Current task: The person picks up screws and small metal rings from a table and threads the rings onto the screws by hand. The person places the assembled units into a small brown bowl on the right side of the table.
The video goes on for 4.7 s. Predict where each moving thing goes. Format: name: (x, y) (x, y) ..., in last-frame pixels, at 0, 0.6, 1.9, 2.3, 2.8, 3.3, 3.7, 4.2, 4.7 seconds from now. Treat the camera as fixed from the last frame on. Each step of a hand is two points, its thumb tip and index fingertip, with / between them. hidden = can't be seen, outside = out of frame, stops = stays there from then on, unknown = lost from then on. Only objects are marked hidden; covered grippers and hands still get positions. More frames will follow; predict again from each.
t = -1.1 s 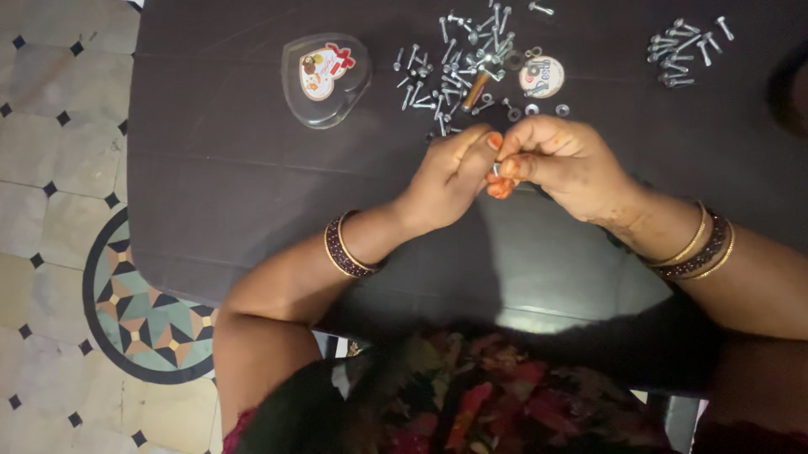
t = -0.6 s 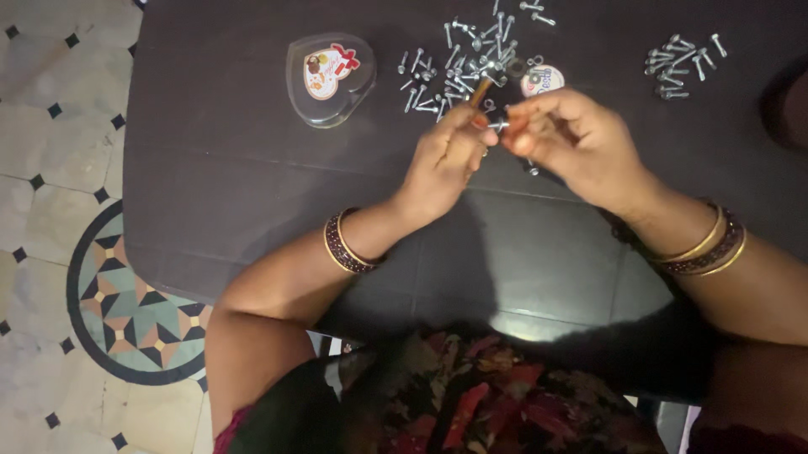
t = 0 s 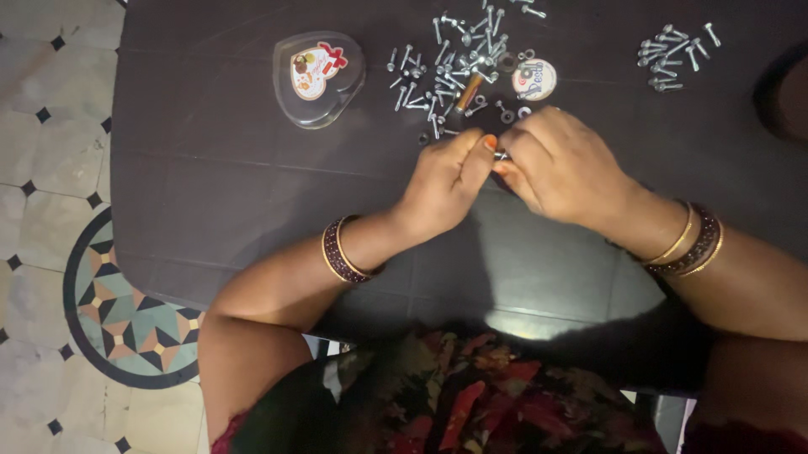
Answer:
left hand: (492, 144)/(481, 164) (484, 139)/(484, 174) (499, 174)/(482, 173) (495, 170)/(480, 164) (490, 155)/(486, 171) (492, 152)/(481, 156) (486, 144)/(468, 157) (485, 151)/(472, 159) (479, 138)/(474, 145)
right hand: (497, 169)/(508, 147) (511, 153)/(502, 151) (518, 168)/(511, 157) (515, 164)/(506, 151) (515, 163)/(500, 144) (498, 161)/(492, 142) (491, 173)/(495, 152) (498, 157)/(489, 178) (507, 135)/(483, 149)

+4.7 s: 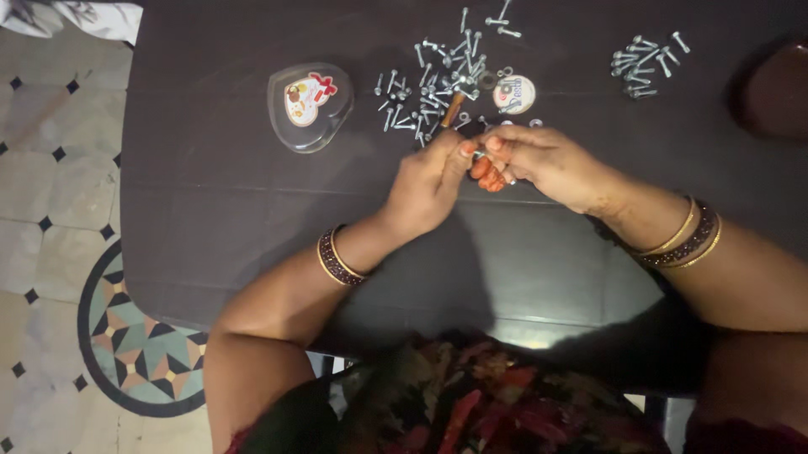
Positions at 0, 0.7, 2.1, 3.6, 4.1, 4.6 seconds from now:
left hand: (465, 147)/(462, 155) (464, 154)/(467, 172) (473, 155)/(470, 157) (478, 158)/(487, 149) (493, 175)/(504, 160) (448, 158)/(472, 137)
right hand: (492, 143)/(471, 158) (478, 180)/(487, 161) (480, 168)/(486, 159) (520, 152)/(506, 136) unknown

